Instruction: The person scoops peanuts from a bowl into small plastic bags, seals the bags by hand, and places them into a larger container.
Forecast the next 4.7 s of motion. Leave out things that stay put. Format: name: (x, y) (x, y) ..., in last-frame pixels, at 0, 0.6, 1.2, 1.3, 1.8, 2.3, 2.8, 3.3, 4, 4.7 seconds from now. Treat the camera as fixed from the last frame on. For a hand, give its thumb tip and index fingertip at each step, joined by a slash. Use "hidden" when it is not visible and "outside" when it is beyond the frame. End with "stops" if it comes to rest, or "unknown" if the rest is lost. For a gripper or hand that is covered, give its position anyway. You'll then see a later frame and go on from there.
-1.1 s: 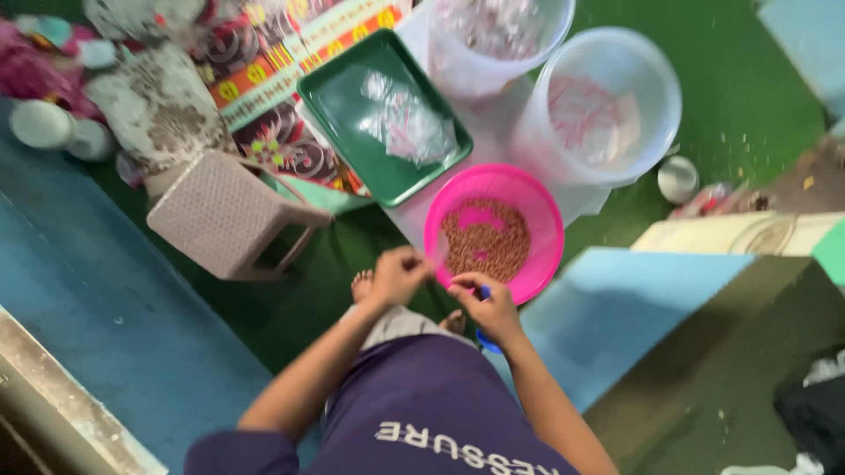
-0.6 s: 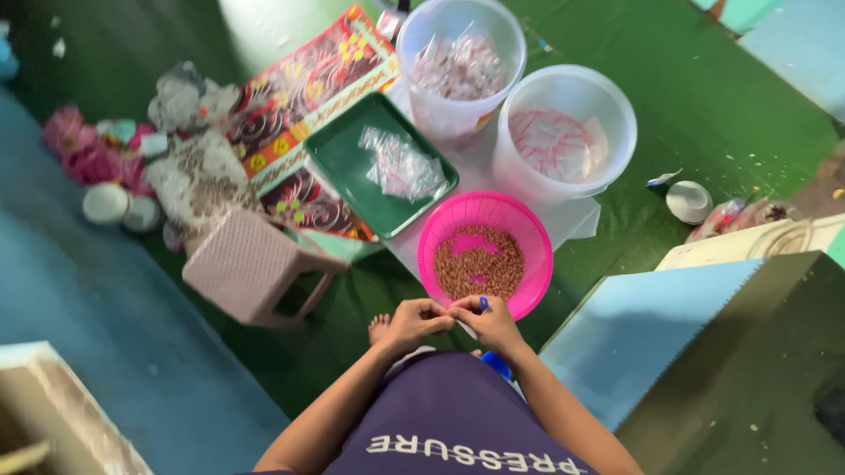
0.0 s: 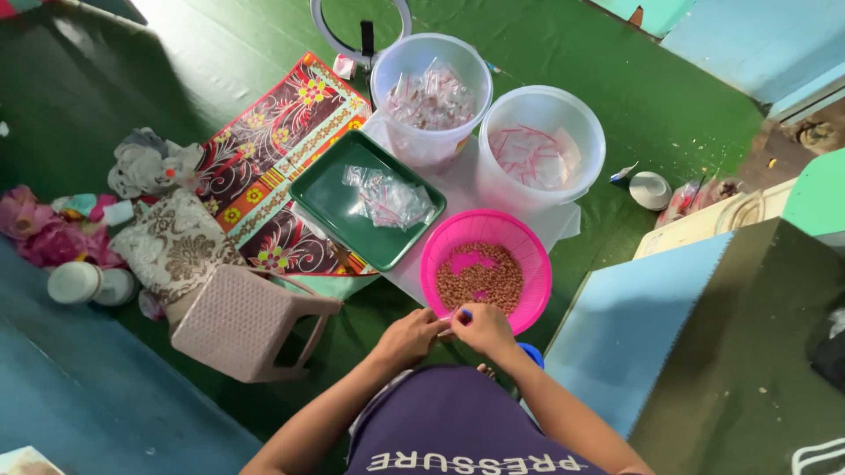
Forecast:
blue plastic scoop: (508, 343) (490, 270) (473, 274) (480, 278) (499, 268) (461, 278) (516, 300) (489, 308) (523, 297) (521, 276)
small clear zip bag: (446, 321) (409, 319) (410, 327) (413, 325) (435, 282) (432, 270) (435, 282) (459, 309) (467, 268) hidden
left hand: (440, 337)/(445, 330) (413, 337)/(408, 332) (406, 332)/(406, 336) (410, 329)/(408, 334) (434, 285)/(428, 288) (428, 271)/(416, 269) (440, 280)/(437, 275) (453, 317)/(459, 297) (455, 307)/(445, 291) (429, 316)/(426, 312)
right hand: (454, 322)/(458, 324) (515, 274)/(503, 273) (487, 291)/(483, 280) (497, 297)/(493, 286) (529, 297)/(521, 281) (491, 321)/(482, 298) (515, 291)/(500, 289) (465, 312)/(464, 305) (506, 256)/(498, 262) (457, 262)/(464, 256)

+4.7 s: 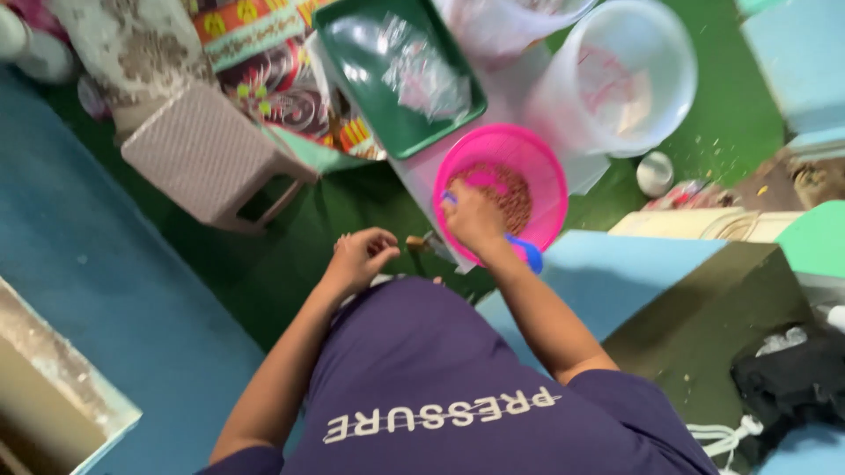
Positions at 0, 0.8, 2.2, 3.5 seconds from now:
blue plastic scoop: (508, 243) (472, 384) (471, 268) (468, 277)
small clear zip bag: hidden (442, 145) (425, 247) (413, 245)
left hand: (396, 254)/(395, 248) (429, 144)/(424, 143) (402, 254)/(406, 246) (401, 250)/(407, 242)
right hand: (446, 204)/(456, 198) (457, 380)/(456, 395) (440, 255)/(454, 251) (420, 249)/(426, 255)

